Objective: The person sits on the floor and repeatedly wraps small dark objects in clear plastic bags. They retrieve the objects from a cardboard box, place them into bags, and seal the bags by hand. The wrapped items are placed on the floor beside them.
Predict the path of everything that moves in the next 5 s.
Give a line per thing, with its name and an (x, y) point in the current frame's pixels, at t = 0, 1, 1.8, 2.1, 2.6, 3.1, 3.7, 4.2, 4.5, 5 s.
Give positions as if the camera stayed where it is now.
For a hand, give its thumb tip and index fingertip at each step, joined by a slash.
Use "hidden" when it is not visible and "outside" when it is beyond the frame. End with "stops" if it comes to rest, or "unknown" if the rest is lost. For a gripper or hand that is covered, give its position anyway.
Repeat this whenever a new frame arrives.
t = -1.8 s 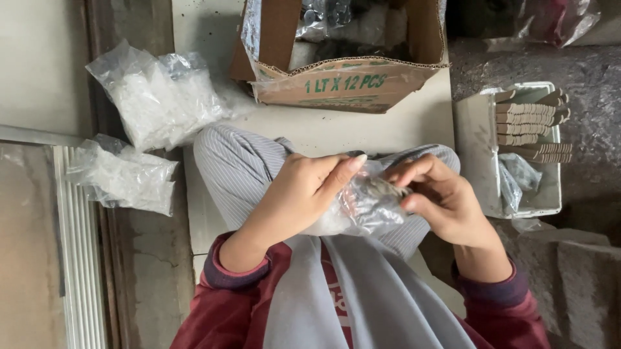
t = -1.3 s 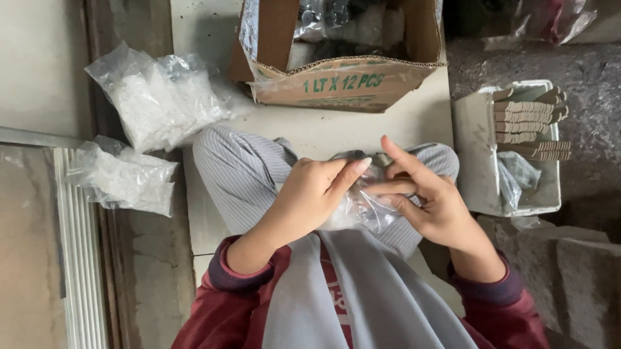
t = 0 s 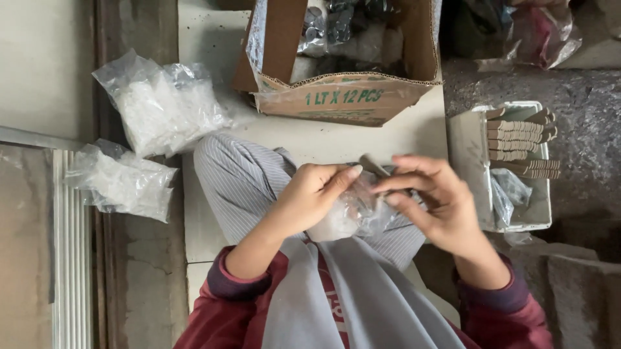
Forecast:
clear plastic bag of white pieces: (349, 211) (336, 144) (337, 151) (331, 128) (330, 124) (341, 139) (357, 130) (318, 114) (305, 140) (321, 158)
gray-green wiping cloth: (380, 179) (354, 140) (404, 153) (378, 158) (344, 147) (376, 147) (411, 156) (328, 145) (324, 134) (317, 188)
left hand: (355, 168)/(363, 186) (299, 127)/(333, 123) (290, 121)/(312, 95) (292, 123)/(312, 102) (280, 113)/(314, 94) (285, 125)/(322, 106) (373, 181)/(312, 130) (284, 137)/(318, 119) (295, 157)/(328, 130) (297, 176)/(324, 156)
right hand: (383, 202)/(392, 157) (362, 160)/(346, 140) (444, 136)/(443, 113) (404, 138)/(390, 124) (354, 173)/(347, 138) (391, 141)/(383, 123) (428, 165)/(415, 150) (317, 184)/(298, 159) (334, 130)/(313, 103) (321, 214)/(315, 184)

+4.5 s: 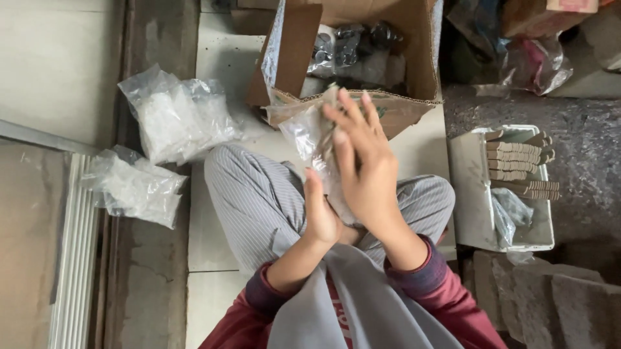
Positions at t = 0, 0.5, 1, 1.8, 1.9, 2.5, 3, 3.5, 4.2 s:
clear plastic bag of white pieces: (315, 145) (329, 163) (321, 163) (309, 164) (310, 163) (304, 162) (300, 160) (297, 164) (327, 173)
gray-green wiping cloth: (335, 136) (326, 188) (345, 203) (354, 190) (354, 199) (357, 180) (338, 202) (360, 185) (347, 206)
left hand: (305, 160)/(336, 137) (306, 178)/(332, 163) (293, 167)/(313, 158) (263, 158)/(284, 121) (274, 157)/(293, 126) (259, 166)/(271, 131) (254, 165)/(270, 128) (249, 169)/(260, 132) (281, 164)/(301, 147)
right hand: (344, 132)/(326, 107) (329, 212)/(324, 184) (321, 229)/(319, 208) (370, 176)/(358, 154) (375, 173)/(355, 151) (347, 191)/(358, 166) (350, 184)/(343, 165) (368, 167)/(363, 168) (341, 209)/(340, 214)

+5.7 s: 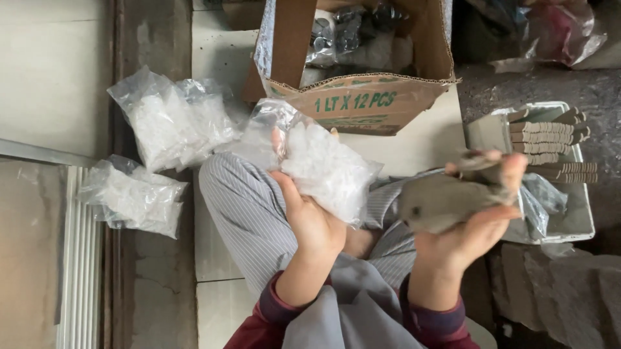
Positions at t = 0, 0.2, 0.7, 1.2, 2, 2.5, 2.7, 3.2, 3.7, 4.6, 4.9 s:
clear plastic bag of white pieces: (318, 167) (294, 144) (321, 169) (332, 172) (337, 183) (331, 165) (333, 168) (309, 185) (303, 186) (101, 190) (106, 193)
gray-green wiping cloth: (448, 199) (363, 179) (350, 180) (371, 182) (415, 193) (334, 228) (338, 227) (339, 195) (340, 200) (127, 194) (120, 187)
left hand: (271, 173)/(283, 132) (284, 182)/(320, 148) (298, 181)/(318, 150) (290, 162)/(312, 130) (301, 184)/(331, 138) (292, 183)/(316, 154) (288, 172)/(316, 139) (267, 186)/(283, 163) (248, 165)/(271, 145) (102, 201)/(71, 190) (105, 208)/(77, 192)
right hand: (515, 217)/(509, 156) (327, 222)/(313, 172) (346, 185)/(344, 147) (388, 171)/(367, 175) (480, 180)/(478, 148) (311, 224)/(306, 196) (319, 232)/(314, 203) (338, 139)/(321, 125) (357, 157)/(346, 184) (120, 197)/(103, 181) (119, 196)/(102, 184)

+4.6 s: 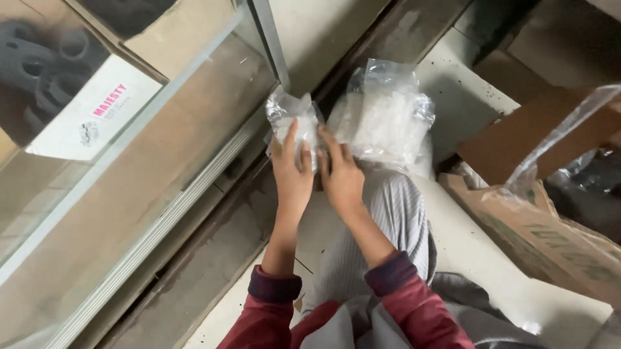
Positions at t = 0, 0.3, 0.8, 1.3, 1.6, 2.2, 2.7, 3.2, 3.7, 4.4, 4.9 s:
clear plastic bag of white pieces: (297, 126) (293, 128) (291, 124) (277, 155) (279, 164) (281, 160) (276, 174) stops
gray-green wiping cloth: (325, 155) (321, 142) (307, 132) (297, 160) (308, 152) (322, 156) (537, 276) (595, 322) (564, 336) (550, 336) (587, 336)
narrow plastic bag of white pieces: hidden hidden hidden hidden hidden hidden (602, 257) (602, 257) (602, 257) (564, 260) outside
open cardboard box: (553, 199) (553, 199) (553, 199) (553, 199) (553, 199) (553, 199) (553, 199) (556, 209) (551, 213) (525, 205) (583, 194)
left hand: (306, 145)/(297, 121) (295, 147)/(293, 121) (296, 140)/(288, 116) (284, 173)/(278, 152) (278, 179)/(273, 157) (307, 180)/(291, 156) (493, 215)/(507, 193) (600, 267)/(600, 260) outside/(606, 269) (567, 276)/(585, 281) outside
right hand: (318, 152)/(320, 131) (313, 147)/(312, 129) (308, 147)/(292, 126) (294, 173)/(287, 166) (305, 171)/(294, 152) (329, 185)/(315, 158) (533, 256)/(566, 260) (577, 309)/(604, 303) (551, 322)/(574, 318) (539, 329)/(561, 315) (587, 316)/outside

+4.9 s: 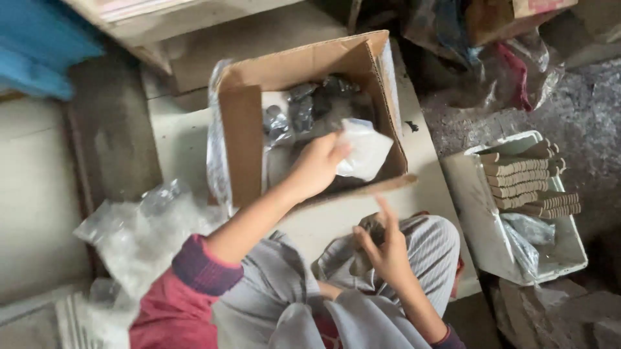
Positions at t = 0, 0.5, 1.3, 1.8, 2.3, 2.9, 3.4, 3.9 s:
gray-green wiping cloth: (367, 247) (410, 290) outside outside outside (309, 288) (317, 329) (358, 305)
narrow plastic bag of white pieces: (362, 150) (299, 223) (307, 336) (302, 330) (291, 329) outside (299, 299) (328, 293)
left hand: (351, 146)/(349, 139) (262, 280)/(267, 246) outside/(281, 310) (282, 338)/(280, 297) outside outside (274, 315)/(252, 291) (350, 340)/(332, 303)
right hand: (358, 231)/(379, 199) (410, 301)/(467, 288) outside outside outside (318, 296)/(307, 276) outside/(323, 312) (379, 270)/(360, 274)

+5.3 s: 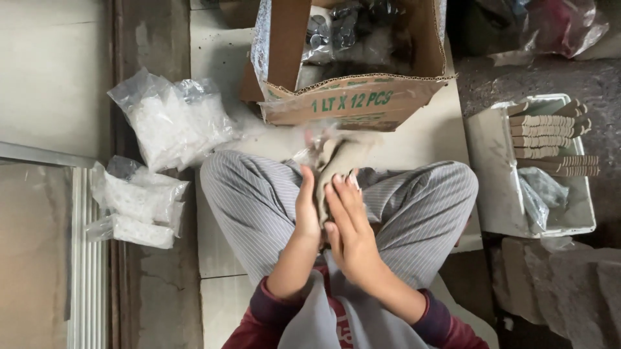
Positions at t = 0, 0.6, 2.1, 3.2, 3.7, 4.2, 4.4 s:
gray-green wiping cloth: (340, 170) (351, 157) (425, 186) (414, 180) (401, 181) (372, 179) (373, 183)
narrow plastic bag of white pieces: (316, 160) (360, 220) (331, 174) (345, 189) (346, 189) (347, 196) (349, 201)
left hand: (304, 168)/(346, 165) (362, 217)/(356, 232) (342, 170)/(326, 178) (349, 182)/(339, 182) (356, 181)/(352, 180) (358, 187)/(353, 188) (361, 191)/(352, 193)
right hand: (329, 222)/(328, 189) (333, 142)/(335, 154) (416, 185)/(444, 150) (401, 163)/(391, 142) (386, 170)/(387, 148) (373, 190)/(354, 167) (364, 184)/(374, 147)

